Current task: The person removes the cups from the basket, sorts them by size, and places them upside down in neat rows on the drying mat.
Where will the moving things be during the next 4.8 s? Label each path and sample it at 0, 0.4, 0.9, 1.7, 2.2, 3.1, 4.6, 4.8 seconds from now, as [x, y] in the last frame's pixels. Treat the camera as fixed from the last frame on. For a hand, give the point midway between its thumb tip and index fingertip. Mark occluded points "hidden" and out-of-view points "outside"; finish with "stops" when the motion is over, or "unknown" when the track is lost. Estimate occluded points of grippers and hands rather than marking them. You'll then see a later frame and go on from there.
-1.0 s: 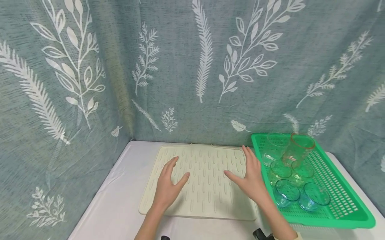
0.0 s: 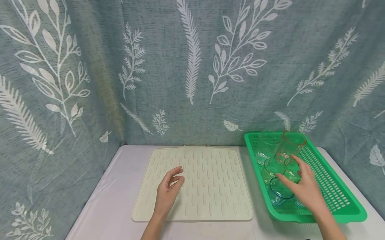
blue transparent cup: [306, 194] [306, 194] [306, 194] [306, 192] [310, 182] [252, 166] [202, 188] [200, 189]
left hand: [175, 170] [176, 171] [175, 172] [173, 174] [171, 172] [174, 168] [189, 181] [190, 182]
right hand: [274, 162] [292, 170] [294, 181] [293, 188] [299, 176] [241, 161] [193, 186] [192, 187]

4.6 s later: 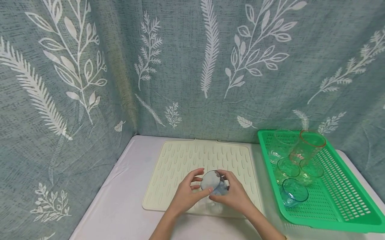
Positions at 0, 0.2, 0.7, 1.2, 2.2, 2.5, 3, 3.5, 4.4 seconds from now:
blue transparent cup: [214, 183] [212, 185] [211, 186] [208, 178] [202, 176] [202, 177] [200, 174] [192, 163] [180, 148]
left hand: [200, 176] [201, 177] [201, 178] [192, 170] [176, 163] [152, 155] [149, 161] [150, 161] unknown
right hand: [204, 181] [202, 182] [200, 184] [206, 172] [200, 172] [199, 173] [197, 170] [190, 154] [173, 142]

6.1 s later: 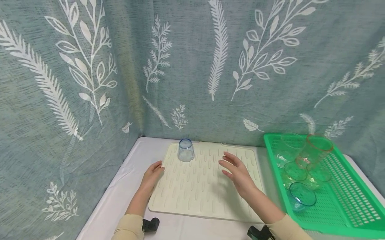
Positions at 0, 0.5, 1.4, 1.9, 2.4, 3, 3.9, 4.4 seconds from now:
blue transparent cup: [301, 197] [301, 197] [301, 197] [301, 197] [301, 197] [302, 197] [304, 192] [305, 183]
right hand: [213, 155] [239, 159] [293, 167] [300, 180] [294, 191] [289, 195] [291, 187] [291, 178]

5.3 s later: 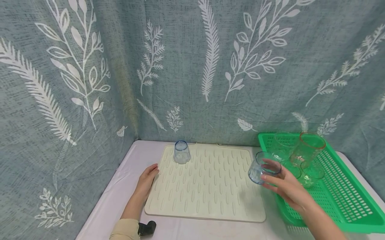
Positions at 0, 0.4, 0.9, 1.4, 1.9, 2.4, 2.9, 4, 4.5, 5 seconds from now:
blue transparent cup: [265, 168] [245, 171] [229, 177] [224, 181] [220, 183] [217, 188] [220, 184] [212, 176] [210, 170] [210, 162]
left hand: [152, 166] [152, 165] [153, 166] [175, 162] [203, 174] [208, 180] [203, 174] [191, 170] [161, 167] [147, 170]
right hand: [253, 165] [234, 169] [218, 175] [214, 180] [210, 182] [207, 185] [210, 179] [209, 172] [207, 166] [206, 155]

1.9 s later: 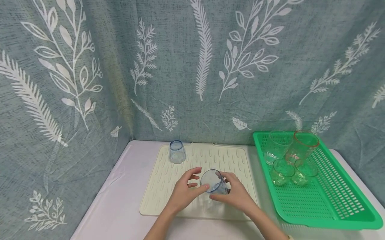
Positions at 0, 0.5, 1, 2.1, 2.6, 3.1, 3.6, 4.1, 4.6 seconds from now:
blue transparent cup: [214, 183] [211, 187] [214, 183] [206, 175] [205, 169] [204, 162] [200, 155] [197, 152] [196, 152]
left hand: [197, 173] [203, 179] [197, 174] [186, 170] [156, 167] [142, 170] [146, 174] stops
right hand: [205, 182] [202, 185] [205, 178] [204, 171] [202, 165] [202, 155] [196, 149] [191, 147] [190, 147]

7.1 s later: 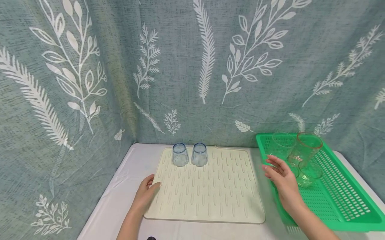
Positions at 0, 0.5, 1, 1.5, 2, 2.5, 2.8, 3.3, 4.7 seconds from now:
green transparent cup: [309, 174] [309, 174] [309, 174] [309, 174] [309, 174] [308, 173] [309, 173] [310, 170] [299, 160]
right hand: [255, 159] [280, 160] [300, 161] [304, 168] [300, 174] [296, 175] [296, 173] [298, 170] [287, 158]

